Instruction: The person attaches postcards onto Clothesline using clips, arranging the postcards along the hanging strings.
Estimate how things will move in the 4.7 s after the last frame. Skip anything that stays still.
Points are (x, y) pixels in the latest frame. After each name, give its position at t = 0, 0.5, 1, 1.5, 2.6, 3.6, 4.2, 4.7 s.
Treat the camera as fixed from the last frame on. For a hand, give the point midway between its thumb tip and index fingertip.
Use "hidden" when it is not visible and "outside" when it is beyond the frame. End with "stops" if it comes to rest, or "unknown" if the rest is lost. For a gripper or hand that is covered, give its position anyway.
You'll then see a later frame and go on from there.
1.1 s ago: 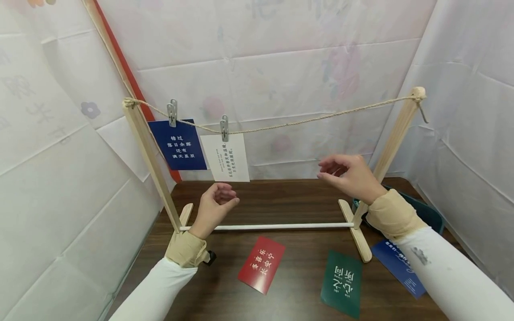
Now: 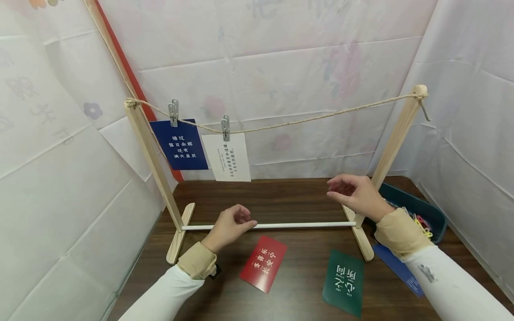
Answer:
left hand: (246, 221) (251, 232) (260, 243) (261, 252) (261, 262) (257, 266) (257, 265) (259, 256)
right hand: (322, 190) (327, 197) (334, 202) (340, 206) (362, 212) (382, 206) (386, 202) (385, 203)

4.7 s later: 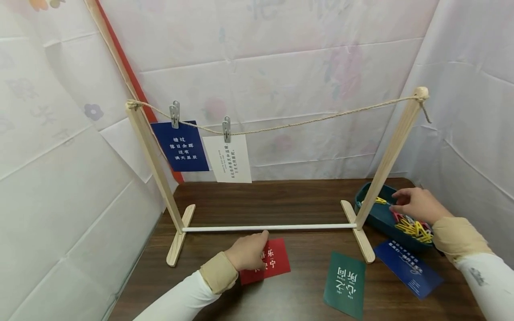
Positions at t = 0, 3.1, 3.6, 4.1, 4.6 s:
red postcard: (263, 261) (263, 260) (264, 257) (265, 250) (268, 241)
pink clothespin: (397, 217) hidden hidden hidden (396, 197)
left hand: (259, 258) (258, 257) (258, 254) (260, 248) (261, 239)

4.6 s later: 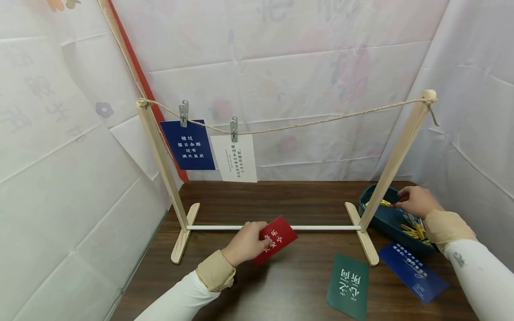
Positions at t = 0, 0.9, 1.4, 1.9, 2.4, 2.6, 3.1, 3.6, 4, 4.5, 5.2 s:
red postcard: (272, 241) (275, 218) (275, 210) (275, 201) (277, 195) (279, 193) (279, 188) (278, 184) (277, 182) (278, 178) (278, 175)
pink clothespin: (402, 200) (408, 193) (404, 192) (402, 192) (400, 192) (399, 192) (391, 193) (380, 190) (368, 186) (358, 181) (344, 168)
left hand: (265, 239) (267, 218) (265, 208) (266, 200) (267, 193) (268, 190) (268, 185) (268, 181) (267, 179) (267, 175) (267, 172)
right hand: (392, 200) (397, 195) (397, 194) (395, 192) (396, 193) (395, 194) (388, 194) (378, 192) (366, 188) (356, 183) (345, 170)

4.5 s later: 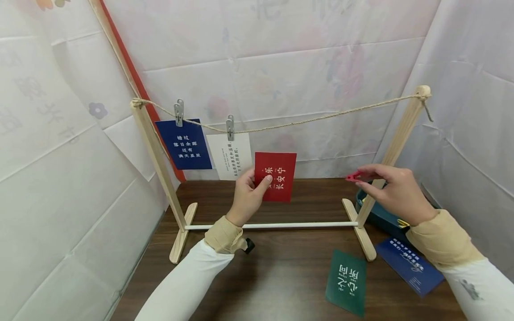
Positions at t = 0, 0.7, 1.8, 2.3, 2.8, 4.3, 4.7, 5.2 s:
red postcard: (275, 177) (275, 174) (276, 167) (274, 164) hidden (274, 159) stops
pink clothespin: (354, 177) (340, 165) (324, 148) (317, 142) (307, 135) (281, 125) (278, 127) (278, 129)
left hand: (264, 174) (264, 170) (266, 164) (263, 161) unknown
right hand: (353, 180) (342, 167) (326, 151) (319, 144) (308, 137) (276, 120) (272, 123) (269, 124)

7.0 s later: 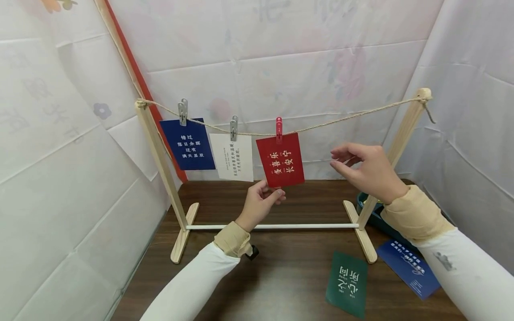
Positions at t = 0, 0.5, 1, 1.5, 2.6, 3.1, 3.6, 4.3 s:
green postcard: (346, 284) (346, 284) (346, 284) (346, 284) (346, 284) (346, 283) (345, 283) (333, 281)
left hand: (275, 189) (285, 204) (302, 223) (316, 242) (336, 269) (344, 276) (344, 281) (328, 282)
right hand: (326, 160) (332, 167) (340, 177) (348, 186) (367, 194) (377, 197) (380, 199) (382, 203)

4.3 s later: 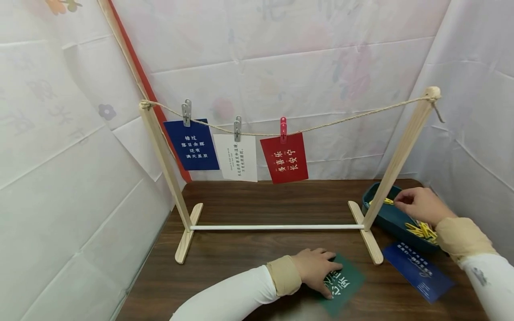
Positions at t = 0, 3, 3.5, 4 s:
green postcard: (338, 284) (316, 274) (317, 275) (317, 271)
left hand: (334, 285) (314, 279) (318, 278) (318, 267)

